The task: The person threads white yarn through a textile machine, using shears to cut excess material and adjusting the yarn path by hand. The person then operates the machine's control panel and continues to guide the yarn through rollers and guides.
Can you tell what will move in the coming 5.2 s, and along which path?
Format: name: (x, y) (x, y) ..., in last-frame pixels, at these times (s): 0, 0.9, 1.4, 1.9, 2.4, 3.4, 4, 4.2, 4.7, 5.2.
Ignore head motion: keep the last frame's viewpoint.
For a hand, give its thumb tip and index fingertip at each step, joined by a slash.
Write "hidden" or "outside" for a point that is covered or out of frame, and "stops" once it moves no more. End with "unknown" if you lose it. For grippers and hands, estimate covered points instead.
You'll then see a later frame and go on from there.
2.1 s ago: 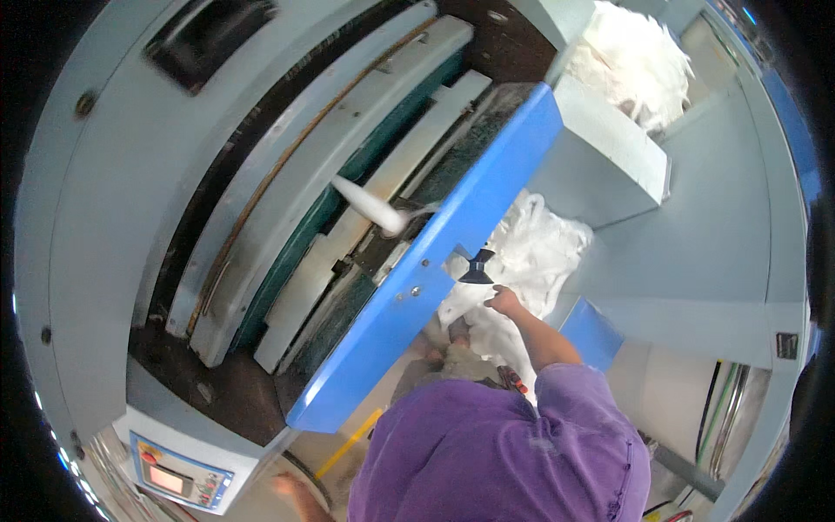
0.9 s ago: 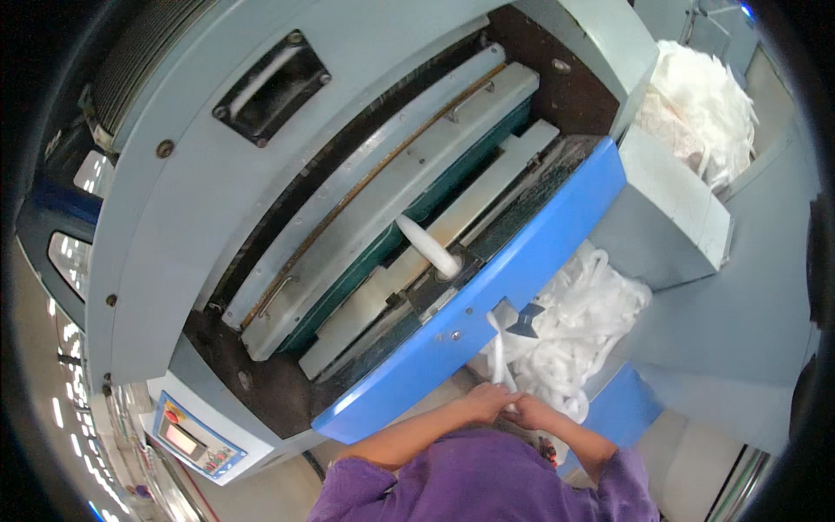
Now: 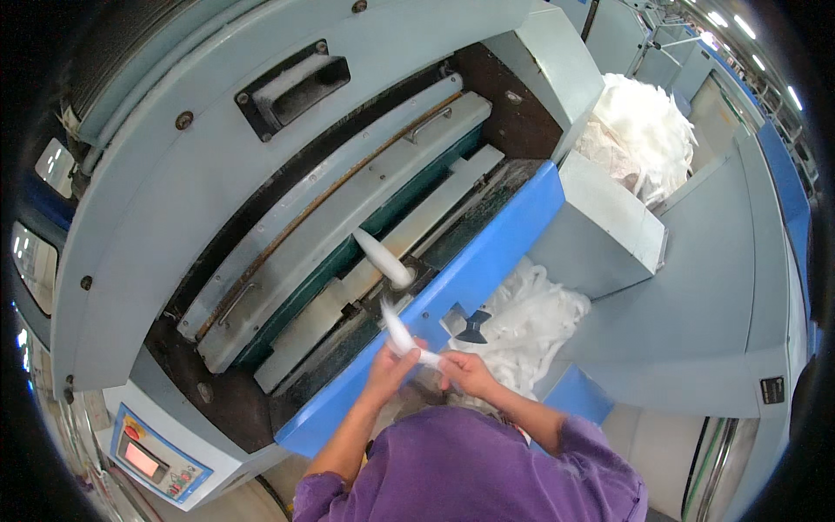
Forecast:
white cotton sliver strand: (406, 343) (542, 260) (418, 281) (412, 283) (439, 287) stops
left hand: (411, 348)/(410, 332) (347, 337)/(338, 327) stops
right hand: (443, 366)/(433, 359) (534, 291)/(533, 281) (447, 280)/(446, 276) (431, 282)/(430, 273) (446, 243)/(456, 227) (447, 244)/(453, 235) stops

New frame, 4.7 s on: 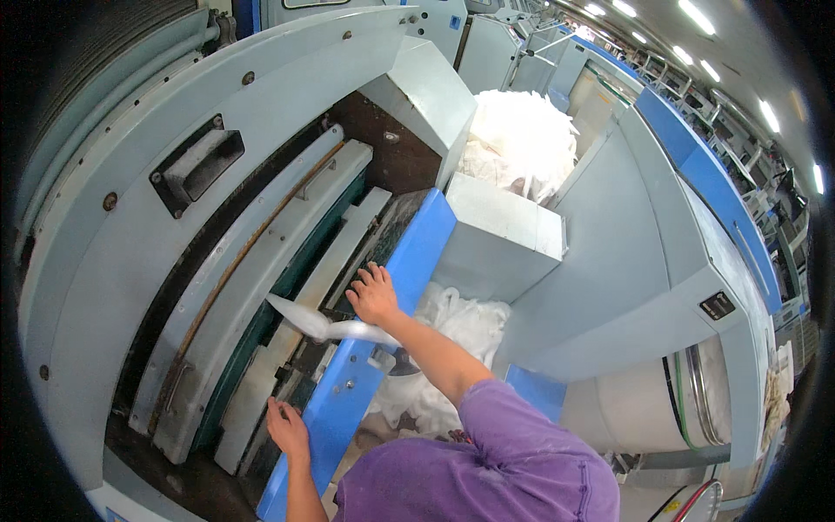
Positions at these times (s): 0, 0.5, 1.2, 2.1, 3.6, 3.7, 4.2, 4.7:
white cotton sliver strand: (360, 331) (360, 331) (360, 331) (360, 331) (360, 331) (360, 331) (360, 331) (343, 332)

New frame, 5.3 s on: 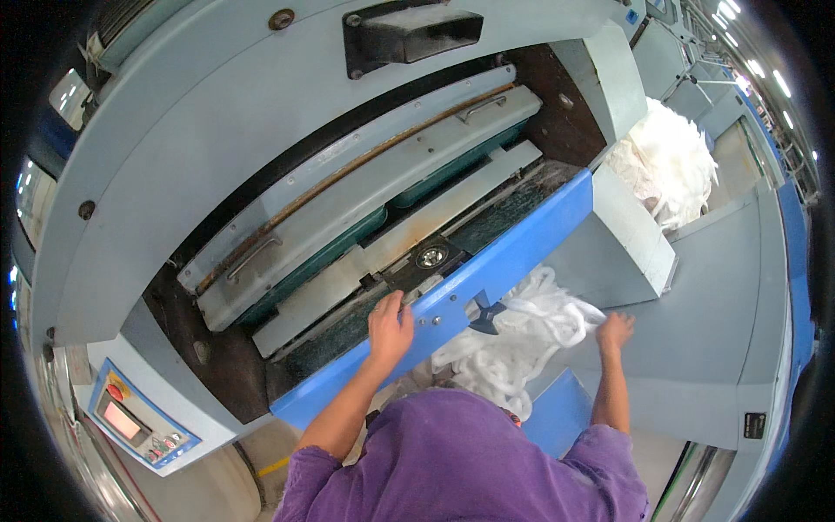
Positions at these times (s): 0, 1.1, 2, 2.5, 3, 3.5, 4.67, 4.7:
right hand: (598, 319)/(605, 309) (392, 203)/(383, 208) (389, 206)/(378, 203) (388, 206)/(379, 204) (388, 208)/(376, 206) (389, 208)/(377, 204) (397, 212)/(395, 211) (397, 212)/(395, 212)

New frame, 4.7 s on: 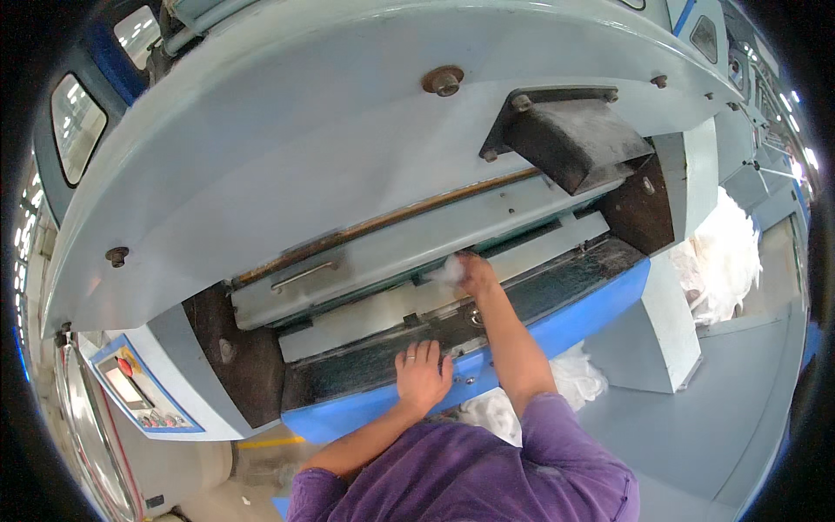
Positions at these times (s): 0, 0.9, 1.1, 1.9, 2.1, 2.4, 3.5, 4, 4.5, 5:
wispy white cotton web: (450, 269) (494, 336) (510, 339) (421, 329) (475, 318) (546, 332) (518, 323) (465, 328) (531, 332) (548, 347)
left hand: (448, 360)/(435, 342) (467, 257)/(474, 256) (477, 281)/(484, 279) (404, 312)/(415, 307) (483, 329)/(494, 327) (463, 297)/(468, 299) (540, 370)/(540, 371) (418, 285)/(432, 282) (511, 296)/(516, 295) (458, 288)/(459, 290)
right hand: (456, 254)/(454, 253) (527, 432)/(525, 422) (563, 362)/(566, 344) (424, 320)/(422, 309) (493, 346)/(500, 320) (588, 388)/(587, 375) (495, 260)/(516, 240) (487, 332)/(471, 324) (554, 354)/(562, 326) (576, 363)/(581, 346)

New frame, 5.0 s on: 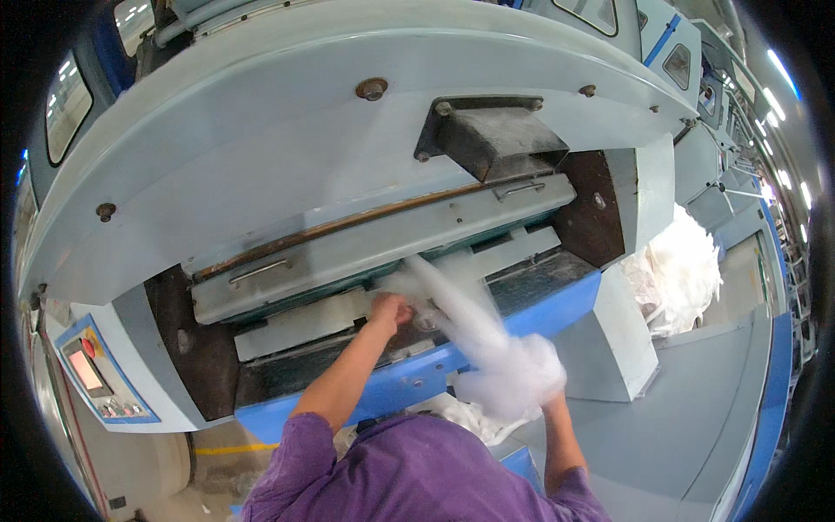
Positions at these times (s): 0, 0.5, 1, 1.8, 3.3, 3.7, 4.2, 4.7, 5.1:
wispy white cotton web: (496, 352) (493, 361) (482, 328) (479, 327) (446, 318) (457, 298) (471, 331) (471, 332) (459, 327)
left hand: (408, 295)/(410, 298) (421, 268)/(427, 268) (477, 320)/(480, 319) (392, 278)/(397, 282) (441, 301)/(461, 304) (455, 293)/(468, 290) (536, 393)/(532, 387) (476, 412)/(457, 407) (420, 274)/(431, 282)
right hand: (524, 368)/(529, 352) (545, 427)/(547, 403) (481, 302)/(500, 265) (508, 364)/(512, 353) (445, 352)/(451, 342) (571, 355)/(583, 352) (449, 318)/(475, 276) (464, 303)/(464, 296) (497, 385)/(496, 350)

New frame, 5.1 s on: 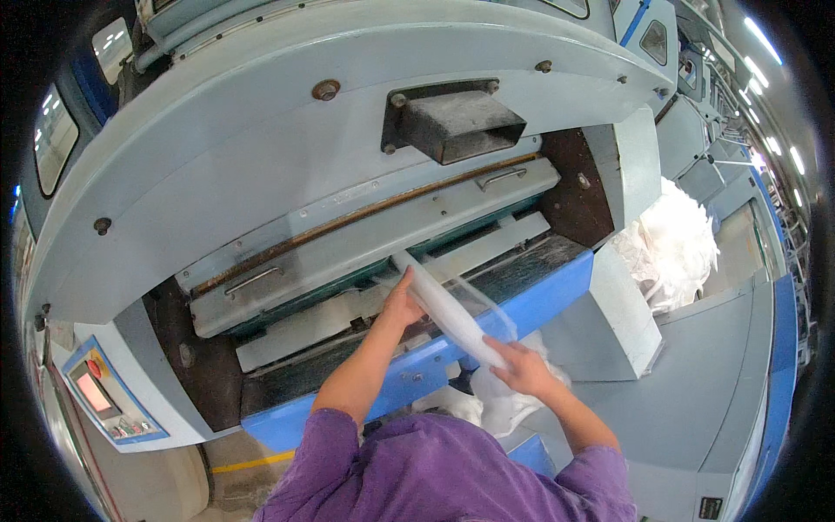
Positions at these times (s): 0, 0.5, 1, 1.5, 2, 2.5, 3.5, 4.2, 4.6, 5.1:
wispy white cotton web: (454, 318) (457, 302) (435, 305) (439, 290) (446, 300) (452, 314) (543, 283) (492, 270) (471, 263) (470, 264)
left hand: (411, 270)/(423, 277) (480, 308)/(484, 312) (420, 314)/(446, 329) (457, 276)/(469, 276) (502, 309)/(510, 298) (522, 310)/(535, 306) (626, 344)/(620, 354) (466, 381)/(462, 382) (461, 359)/(454, 350) (455, 362)/(448, 355)
right hand: (496, 372)/(492, 338) (468, 276)/(476, 266) (443, 346)/(434, 332) (578, 342)/(594, 331) unknown

